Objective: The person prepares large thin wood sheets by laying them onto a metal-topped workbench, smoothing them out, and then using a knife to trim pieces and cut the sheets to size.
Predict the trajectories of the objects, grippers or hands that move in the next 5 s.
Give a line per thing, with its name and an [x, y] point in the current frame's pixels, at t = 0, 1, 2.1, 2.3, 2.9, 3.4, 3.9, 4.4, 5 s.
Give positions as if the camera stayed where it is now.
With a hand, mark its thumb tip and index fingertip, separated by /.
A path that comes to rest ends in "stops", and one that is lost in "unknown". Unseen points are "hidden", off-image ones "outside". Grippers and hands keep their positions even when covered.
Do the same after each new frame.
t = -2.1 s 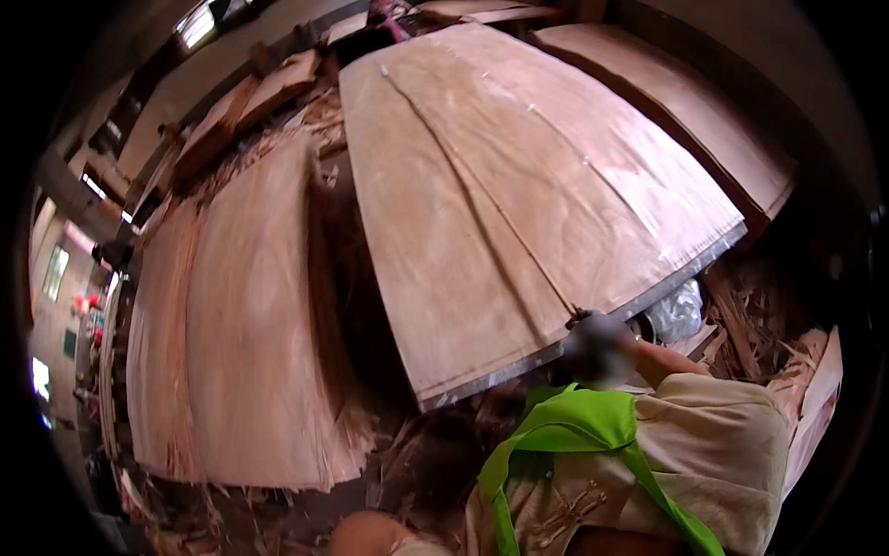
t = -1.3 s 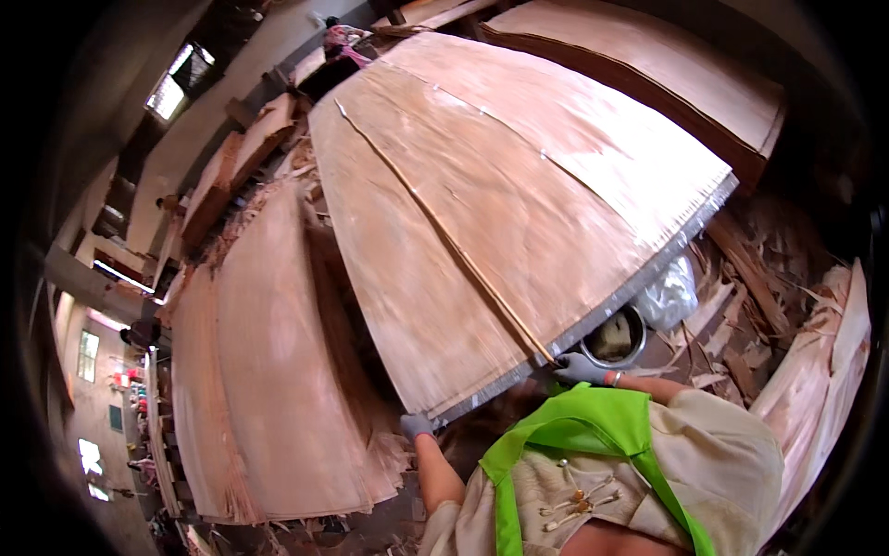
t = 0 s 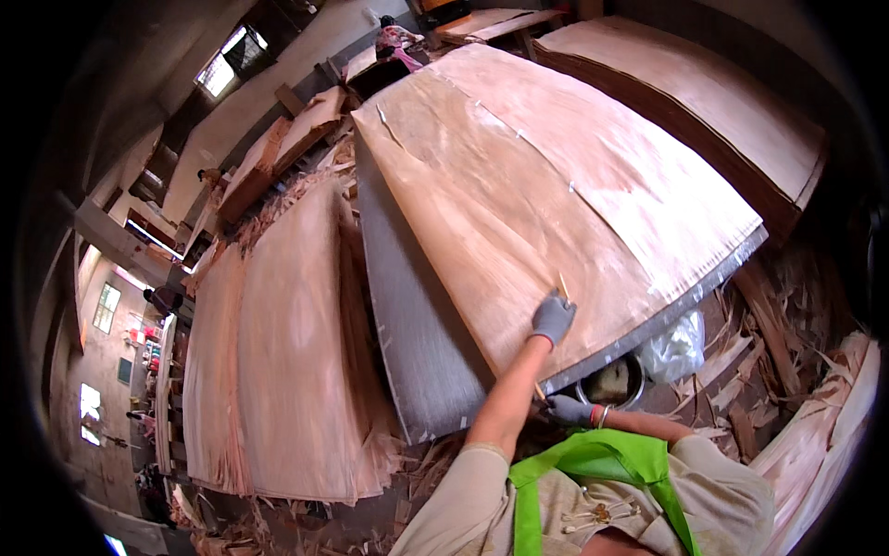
long bamboo stick: [536, 389] hidden hidden hidden [856, 166] hidden hidden hidden hidden
large taped wood veneer sheet: [535, 208] [540, 218] [844, 165] [824, 138] [814, 102] [830, 90] [820, 77] [820, 70] [803, 76]
small dark knife: hidden [524, 332] [813, 208] [824, 189] [842, 134] [835, 122] [825, 113] hidden hidden
left hand: [569, 309]/[558, 312] [585, 400]/[590, 387] [719, 360]/[717, 363] [741, 345]/[738, 347] [759, 229]/[759, 216] [771, 209]/[758, 205] [786, 155]/[777, 158] [792, 166]/[786, 168] [790, 188]/[785, 187]
right hand: [539, 416]/[536, 418] [536, 333]/[548, 336] [811, 214]/[801, 216] [822, 196]/[816, 204] [839, 136]/[835, 141] [834, 124]/[831, 127] [824, 115]/[821, 118] [819, 118]/[818, 119] [819, 125]/[818, 128]

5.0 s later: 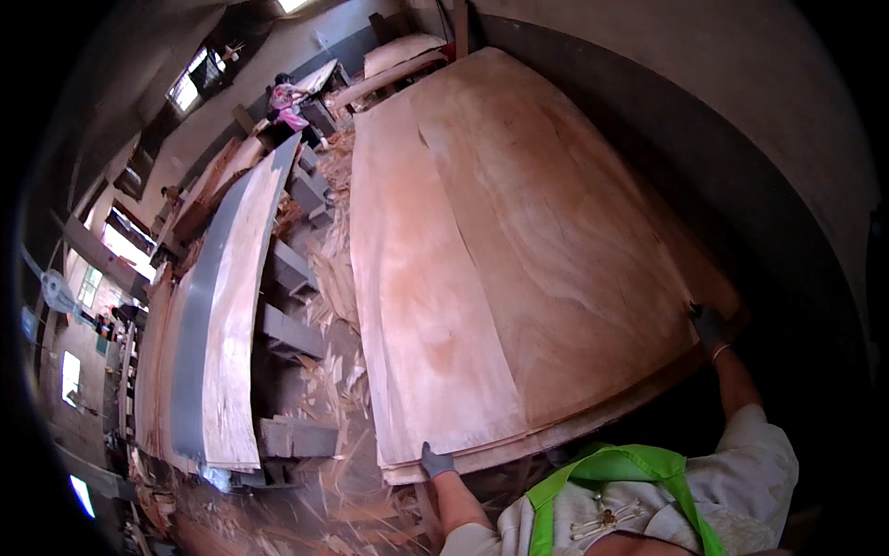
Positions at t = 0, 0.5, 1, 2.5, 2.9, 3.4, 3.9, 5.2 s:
long bamboo stick: hidden hidden hidden hidden [702, 367] [709, 240] [578, 219] [197, 416]
large taped wood veneer sheet: [493, 271] [494, 279] [508, 294] [554, 296] [542, 268] [505, 258] stops
left hand: [430, 441]/[432, 432] [419, 451]/[420, 445] [430, 450]/[432, 445] [522, 447]/[503, 431] [560, 438]/[549, 418] unknown
right hand: [691, 310]/[695, 309] [683, 331]/[688, 324] [696, 332]/[701, 317] [691, 353]/[700, 343] [712, 396]/[714, 396] [715, 442]/[717, 443] [666, 434]/[670, 434] [261, 455]/[266, 455]

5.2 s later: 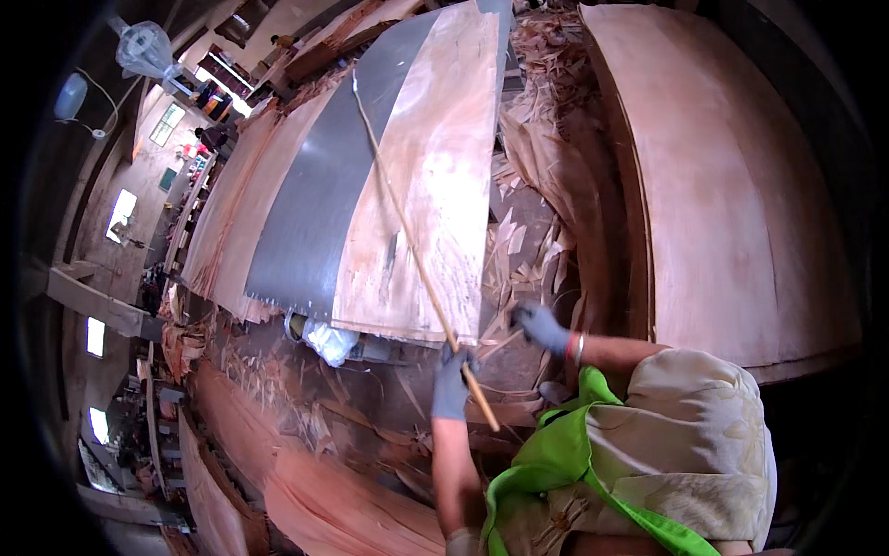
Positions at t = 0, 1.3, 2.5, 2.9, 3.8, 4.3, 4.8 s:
long bamboo stick: [406, 229] [299, 252] [242, 269] [229, 277] [221, 232] [246, 230] [252, 232]
long narrow veneer strip: [424, 188] [395, 213] hidden hidden hidden hidden hidden
small dark knife: [500, 342] [528, 291] hidden [216, 288] [245, 284] [263, 270] [269, 261]
left hand: [465, 354]/[463, 343] [309, 394]/[311, 389] [235, 391]/[234, 388] [214, 370]/[213, 367] [214, 290]/[215, 287] [224, 302]/[224, 303] [226, 306]/[227, 305]
right hand: [508, 316]/[508, 318] [532, 301]/[538, 295] [243, 308]/[245, 310] [214, 290]/[216, 291] [242, 287]/[245, 287] [260, 273]/[262, 274] [267, 264]/[270, 264]

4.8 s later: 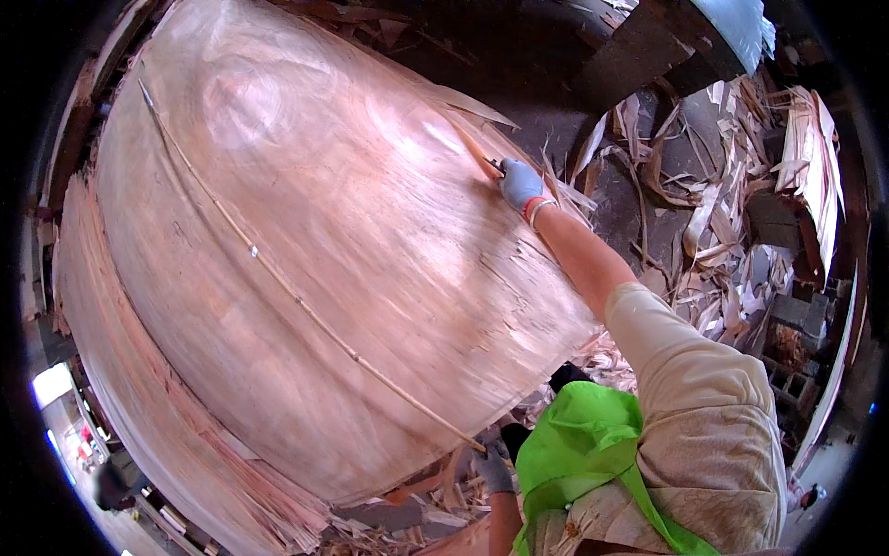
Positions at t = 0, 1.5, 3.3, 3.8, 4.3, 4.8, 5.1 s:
long bamboo stick: [272, 272] [346, 300] hidden hidden hidden hidden hidden
large cracked wood veneer sheet: [326, 257] [279, 299] [312, 367] [510, 228] [714, 8] hidden hidden
small dark knife: [495, 165] [306, 250] [607, 448] [809, 322] hidden hidden hidden
left hand: [491, 444]/[486, 440] [474, 434]/[475, 436] [383, 507]/[389, 484] [475, 497]/[465, 485] [540, 369]/[525, 344] [755, 103]/[717, 89] [765, 78]/[747, 74]
right hand: [501, 176]/[503, 170] [316, 263]/[320, 250] [577, 460]/[593, 459] [795, 338]/[792, 336] unknown

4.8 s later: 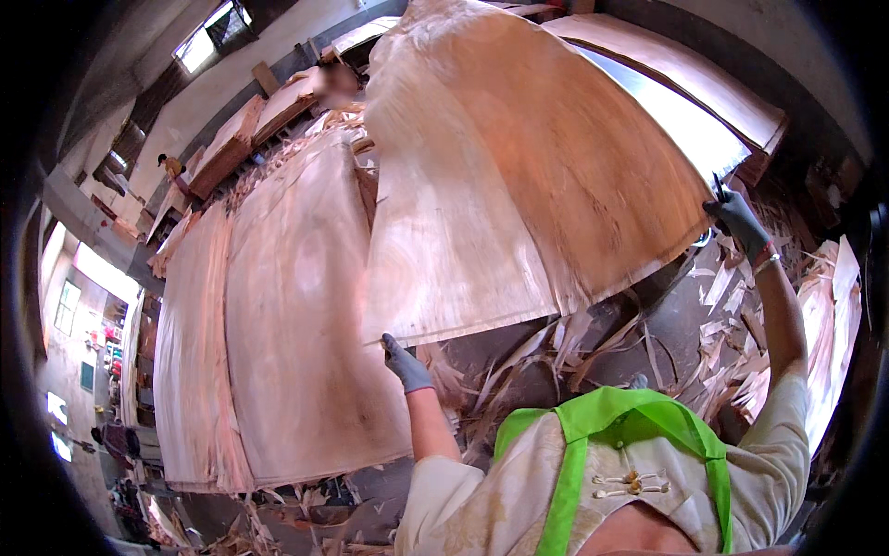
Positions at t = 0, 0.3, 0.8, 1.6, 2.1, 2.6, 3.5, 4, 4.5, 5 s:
long bamboo stick: hidden hidden hidden hidden hidden hidden [694, 191] [722, 174] [742, 167] [699, 114]
large cracked wood veneer sheet: [514, 174] [560, 157] [574, 153] [562, 146] [574, 170] [566, 147] [565, 140] [582, 130] [602, 119] [609, 124]
small dark knife: [718, 188] [734, 155] [719, 150] [703, 148] [707, 172] [710, 179] hidden hidden hidden hidden
left hand: [385, 334]/[394, 328] [469, 310]/[468, 309] [533, 297]/[530, 299] [540, 264]/[538, 272] [534, 284]/[538, 284] [614, 230]/[593, 220] [614, 231]/[593, 222] [607, 234]/[587, 230] [607, 232]/[584, 226] [598, 240]/[576, 234]
right hand: [706, 199]/[711, 206] [727, 167]/[733, 173] [716, 161]/[721, 165] [701, 152]/[705, 158] [704, 174]/[705, 178] [709, 179]/[714, 179] [696, 197]/[697, 199] [727, 185]/[727, 187] [761, 190]/[765, 192] [769, 204]/[771, 206]

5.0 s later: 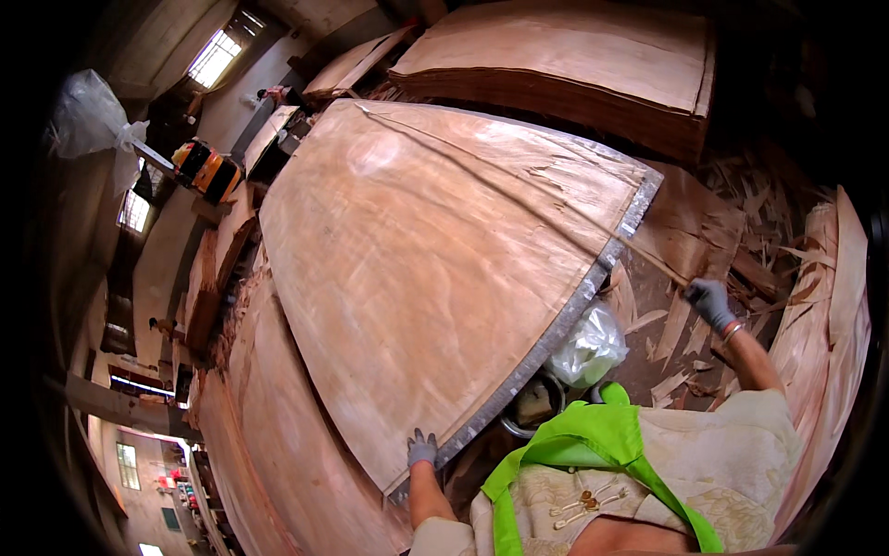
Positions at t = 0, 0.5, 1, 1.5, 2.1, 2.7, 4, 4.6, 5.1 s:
long bamboo stick: [535, 186] [450, 223] [448, 211] [460, 259] [444, 437] hidden hidden hidden hidden
short curled veneer piece: [850, 250] [850, 250] [850, 250] [850, 250] [850, 250] [850, 250] [850, 250] [851, 253] [848, 217]
small dark knife: hidden hidden hidden hidden [533, 449] [712, 441] [814, 313] [858, 291] [865, 272]
left hand: [433, 434]/[416, 427] [430, 443]/[414, 433] [431, 436]/[414, 430] [422, 434]/[408, 430] [435, 415]/[423, 400] [434, 428]/[420, 422] [644, 208]/[633, 189] [711, 157]/[704, 150] [822, 202]/[823, 211]
right hand: [688, 291]/[692, 293] [582, 320]/[589, 324] [588, 325]/[592, 320] [599, 375]/[603, 368] [545, 461]/[541, 449] [706, 445]/[700, 452] [809, 313]/[811, 314] [854, 287]/[856, 293] [859, 263]/[861, 269]

